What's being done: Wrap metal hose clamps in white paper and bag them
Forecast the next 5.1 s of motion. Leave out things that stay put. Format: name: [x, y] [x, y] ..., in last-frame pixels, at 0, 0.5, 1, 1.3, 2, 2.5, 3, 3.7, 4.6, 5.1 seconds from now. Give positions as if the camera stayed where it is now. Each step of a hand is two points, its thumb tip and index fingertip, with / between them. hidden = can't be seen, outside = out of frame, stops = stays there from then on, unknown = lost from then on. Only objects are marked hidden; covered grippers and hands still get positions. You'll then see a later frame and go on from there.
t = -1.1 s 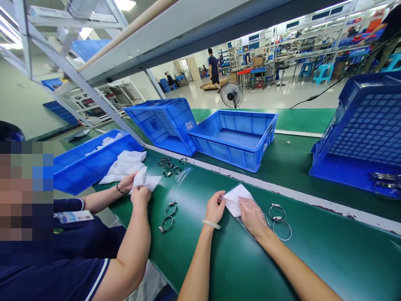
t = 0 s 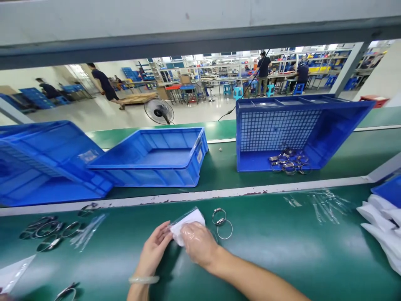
clear plastic bag with white packet: [189, 230] [187, 229] [183, 234] [186, 233] [180, 238] [181, 239] [190, 240] [192, 239] stops
white wrapping paper sheet: [187, 226] [185, 224] [180, 234] [182, 234] [178, 238] [180, 241] [187, 238] [187, 238] stops
left hand: [172, 231]/[170, 223] [171, 229]/[170, 226] [170, 231]/[169, 223] [176, 234]/[176, 226] [164, 231]/[164, 228] [166, 238]/[168, 224] [178, 249]/[179, 226] stops
right hand: [185, 238]/[181, 237] [181, 238]/[175, 242] [179, 233]/[175, 238] [179, 232]/[174, 237] [183, 237]/[177, 236] [183, 236]/[179, 237] [202, 243]/[194, 239] [203, 241]/[194, 240] [210, 237]/[197, 238] [207, 237]/[197, 239]

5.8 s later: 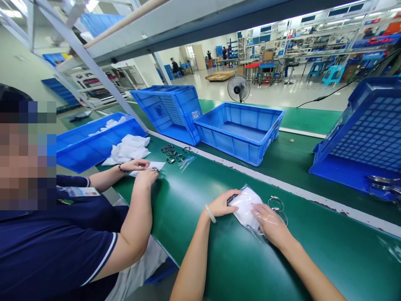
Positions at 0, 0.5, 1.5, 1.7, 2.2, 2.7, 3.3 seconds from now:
clear plastic bag with white packet: [249, 209] [249, 208] [248, 218] [251, 219] [256, 232] [218, 182] [203, 187]
white wrapping paper sheet: [247, 207] [248, 207] [247, 218] [250, 220] [265, 220] [326, 218] [291, 224]
left hand: [238, 210]/[242, 193] [239, 209]/[242, 194] [235, 208]/[244, 192] [238, 224]/[248, 194] [262, 239]/[267, 221] [209, 181]/[216, 176] [258, 231]/[265, 206]
right hand: [262, 217]/[251, 212] [262, 218]/[253, 213] [268, 218]/[257, 220] [271, 221]/[259, 224] [283, 218]/[271, 214] [376, 244]/[361, 220] [338, 246]/[319, 230]

